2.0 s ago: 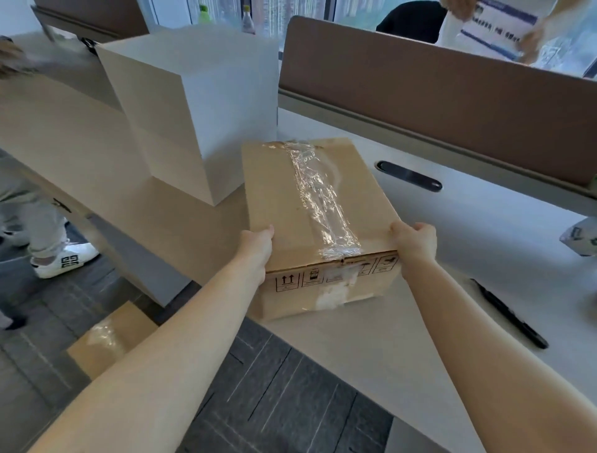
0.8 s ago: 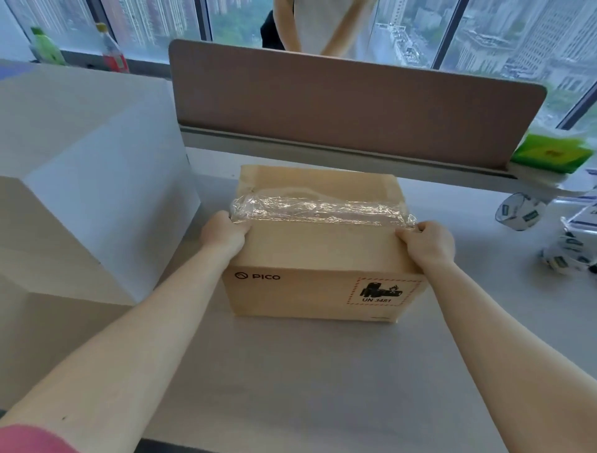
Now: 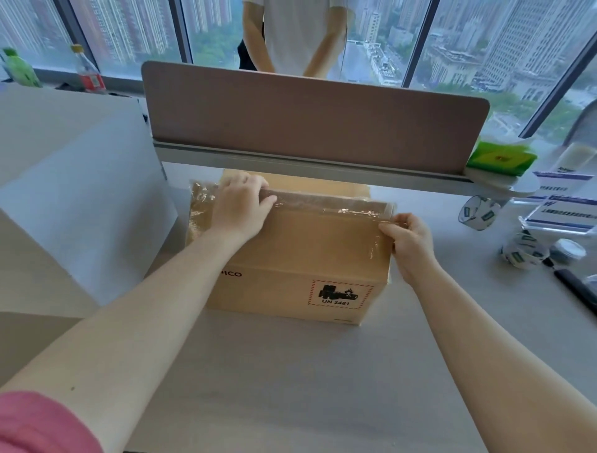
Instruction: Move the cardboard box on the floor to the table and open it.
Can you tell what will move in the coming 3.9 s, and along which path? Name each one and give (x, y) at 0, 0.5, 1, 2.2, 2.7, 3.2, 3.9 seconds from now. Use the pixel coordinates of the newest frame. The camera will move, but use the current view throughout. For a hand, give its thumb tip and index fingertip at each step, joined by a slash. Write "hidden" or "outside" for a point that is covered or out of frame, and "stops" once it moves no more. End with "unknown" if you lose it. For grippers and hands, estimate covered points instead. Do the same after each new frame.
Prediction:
brown cardboard box: (294, 248) (289, 247) (284, 252) (303, 281) (306, 295) (307, 295) (310, 279)
left hand: (271, 188)/(263, 180) (253, 249)/(248, 250) (263, 280)/(264, 266) (250, 180)/(249, 166) (264, 187)/(267, 179) (269, 193)/(269, 175) (280, 213)/(279, 208)
right hand: (381, 222)/(380, 222) (354, 265)/(349, 263) (342, 284)/(343, 278) (351, 201)/(353, 192) (331, 195)/(334, 182) (330, 199)/(337, 179) (320, 210)/(319, 209)

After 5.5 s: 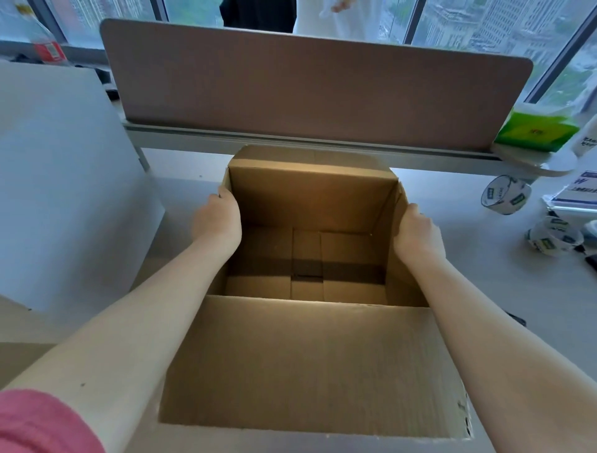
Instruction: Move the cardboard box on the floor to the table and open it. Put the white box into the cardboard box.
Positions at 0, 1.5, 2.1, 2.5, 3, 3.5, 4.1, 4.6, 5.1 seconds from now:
brown cardboard box: (315, 276) (325, 225) stops
white box: (56, 163) outside (10, 165) outside outside (206, 149) (327, 193) (318, 218) (317, 229)
left hand: (220, 206)/(216, 181) outside outside outside outside outside (189, 190)/(182, 213) (214, 228)/(216, 229) (232, 251)/(221, 257)
right hand: (409, 228)/(410, 214) (102, 197)/(111, 195) (48, 103)/(91, 128) (60, 115)/(71, 139) (67, 105)/(79, 131) (321, 140)/(314, 175) (468, 222)/(476, 251) (430, 252)/(418, 245) (411, 269)/(420, 282)

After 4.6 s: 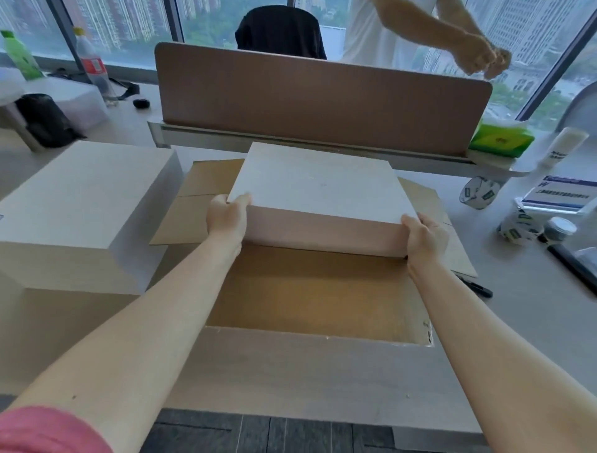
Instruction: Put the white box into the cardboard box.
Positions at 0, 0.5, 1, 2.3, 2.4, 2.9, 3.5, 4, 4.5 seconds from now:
brown cardboard box: (317, 262) (317, 262) (323, 256) (330, 242) (332, 244) (325, 251) (324, 260) (328, 237) (325, 227)
left hand: (246, 193)/(245, 196) (256, 215)/(246, 222) (222, 220)/(194, 223) (324, 256)/(308, 239) (323, 260)/(309, 238) (329, 318)/(314, 240) (317, 258)/(296, 248) (308, 227)/(302, 203) (304, 203)/(296, 208)
right hand: (405, 215)/(397, 212) (393, 234)/(398, 239) (362, 239)/(360, 246) (407, 261)/(428, 255) (410, 263)/(427, 245) (398, 271)/(403, 245) (461, 249)/(440, 262) (401, 225)/(397, 214) (388, 212)/(388, 226)

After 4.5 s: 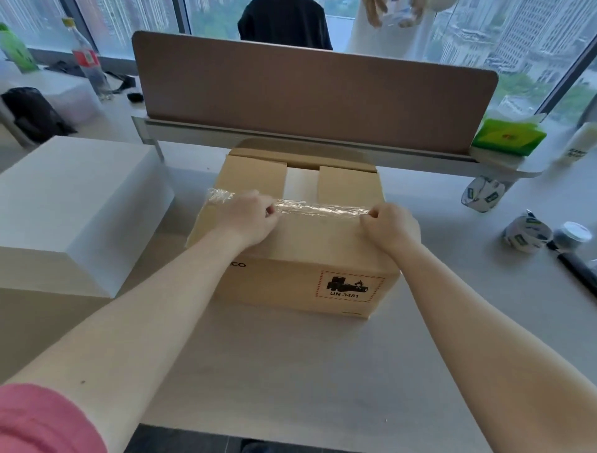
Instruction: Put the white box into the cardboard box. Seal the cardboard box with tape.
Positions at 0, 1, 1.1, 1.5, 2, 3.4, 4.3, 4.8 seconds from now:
brown cardboard box: (298, 232) (302, 220) (301, 217) (296, 226) (300, 230) (296, 234) stops
roll of clear packing tape: (483, 193) (483, 193) (483, 193) (483, 193) (483, 193) (483, 193) (489, 203) (494, 202)
left hand: (276, 205)/(270, 210) (229, 138)/(231, 128) (232, 120)/(236, 121) (223, 120)/(229, 141) (231, 184)/(237, 179) (478, 174)/(476, 176) (501, 165)/(495, 169) (510, 161)/(514, 168)
right hand: (370, 216)/(370, 231) (378, 167)/(379, 158) (373, 154)/(383, 148) (383, 146)/(378, 169) (371, 204)/(372, 195) (505, 192)/(499, 196) (502, 190)/(501, 191) (508, 191)/(502, 188)

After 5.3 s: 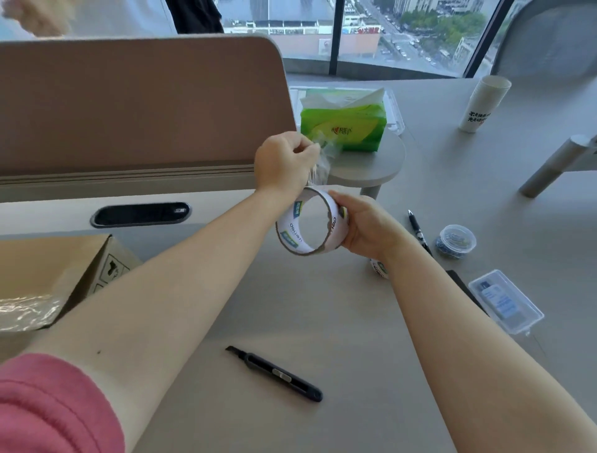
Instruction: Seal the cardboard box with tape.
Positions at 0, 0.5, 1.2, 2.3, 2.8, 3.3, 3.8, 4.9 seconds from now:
roll of clear packing tape: (311, 220) (160, 203) outside outside outside outside outside outside
left hand: (310, 147)/(315, 163) (62, 86)/(60, 96) outside outside outside outside outside outside
right hand: (323, 192)/(306, 196) (140, 141)/(155, 185) outside outside outside outside outside outside

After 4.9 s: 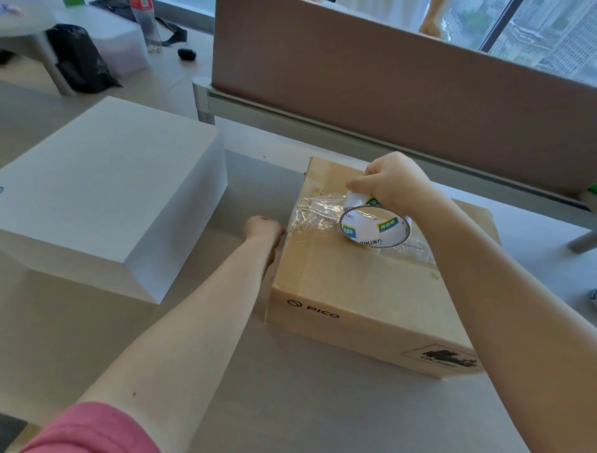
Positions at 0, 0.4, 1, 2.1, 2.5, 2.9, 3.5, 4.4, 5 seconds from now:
brown cardboard box: (373, 269) (373, 269) (373, 269) (373, 269) (367, 270) (361, 268) (362, 265) (354, 261) (353, 265)
roll of clear packing tape: (374, 221) (373, 219) (404, 217) (451, 237) (467, 246) (485, 248) (526, 259) (564, 281) (547, 298)
left hand: (283, 231)/(289, 229) (301, 187)/(298, 212) (301, 191)/(299, 216) (338, 206)/(321, 179) (368, 214)/(353, 187) (387, 217)/(370, 191) (410, 224)/(393, 195) (436, 231)/(417, 206) (468, 244)/(430, 210)
right hand: (350, 186)/(370, 193) (352, 180)/(377, 188) (380, 177)/(415, 194) (453, 200)/(472, 223) (461, 207)/(483, 231) (497, 220)/(491, 234) (497, 216)/(554, 235) (538, 241)/(578, 260) (529, 266)/(534, 276)

